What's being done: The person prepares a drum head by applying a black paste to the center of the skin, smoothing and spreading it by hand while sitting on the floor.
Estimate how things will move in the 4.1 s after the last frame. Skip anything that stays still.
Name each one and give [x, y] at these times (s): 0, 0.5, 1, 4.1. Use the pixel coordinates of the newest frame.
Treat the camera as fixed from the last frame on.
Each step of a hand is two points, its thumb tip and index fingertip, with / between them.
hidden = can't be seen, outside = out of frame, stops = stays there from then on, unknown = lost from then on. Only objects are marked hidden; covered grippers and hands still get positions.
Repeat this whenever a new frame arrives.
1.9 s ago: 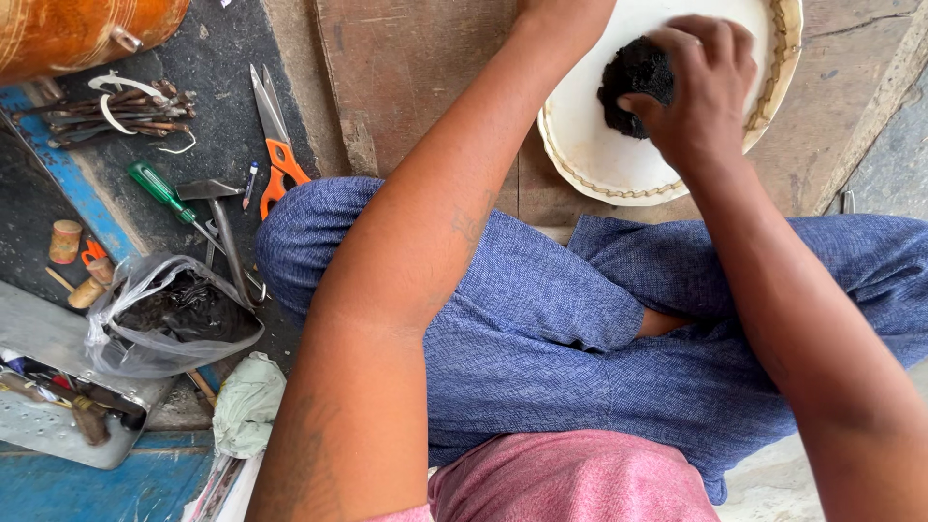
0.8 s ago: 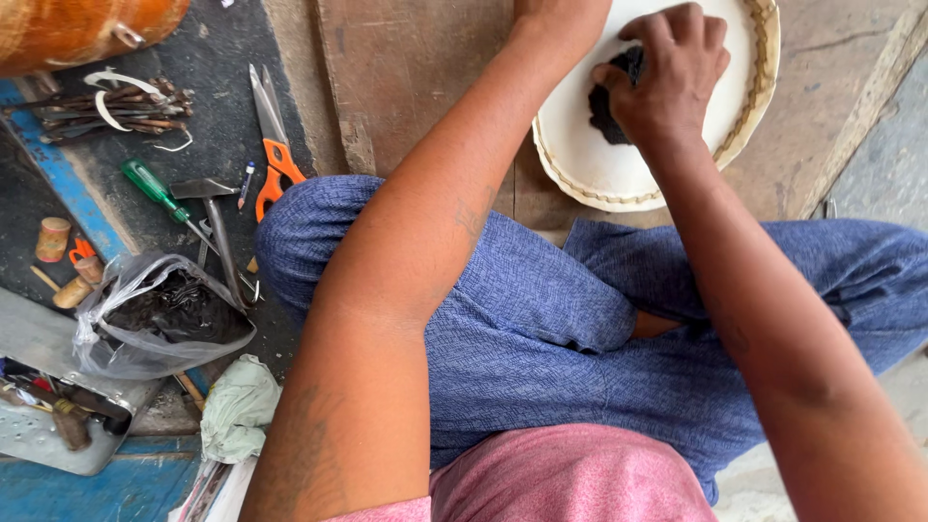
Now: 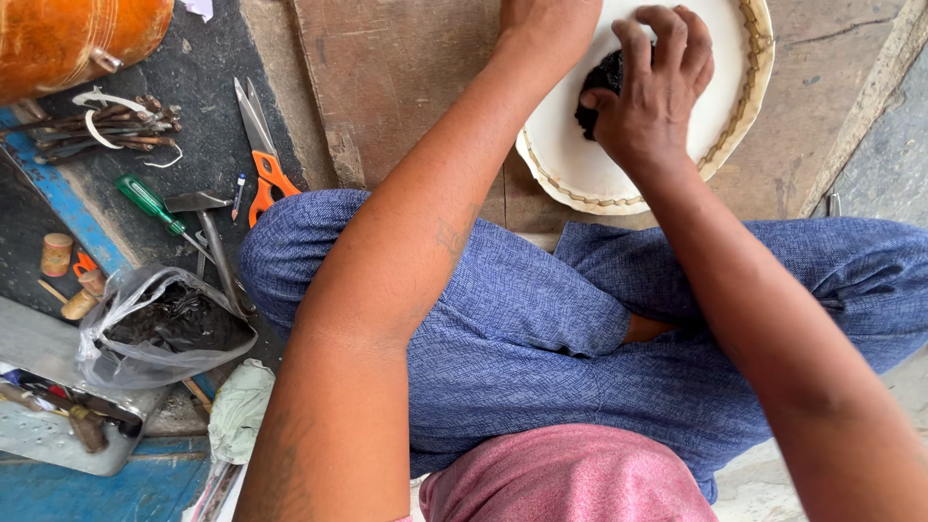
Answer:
round white drum head with black paste: [649, 77] [649, 77] [634, 85] [637, 105]
right hand: [586, 99]/[613, 38] outside [612, 69]/outside [612, 137]/[656, 66]

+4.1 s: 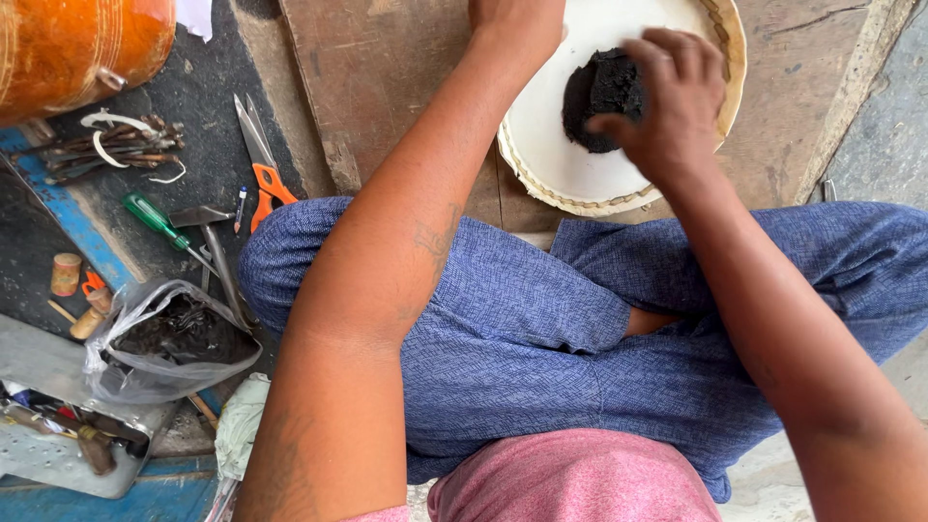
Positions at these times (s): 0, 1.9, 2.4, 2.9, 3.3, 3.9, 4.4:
round white drum head with black paste: [621, 90] [625, 82] [635, 72] [641, 71] [643, 64] [656, 55] [662, 47]
left hand: [544, 11]/[536, 5] outside [530, 6]/outside outside outside outside outside
right hand: [597, 124]/[633, 49] [583, 84]/outside [647, 49]/[679, 0] [589, 74]/[618, 1] [639, 15]/outside [619, 65]/outside outside

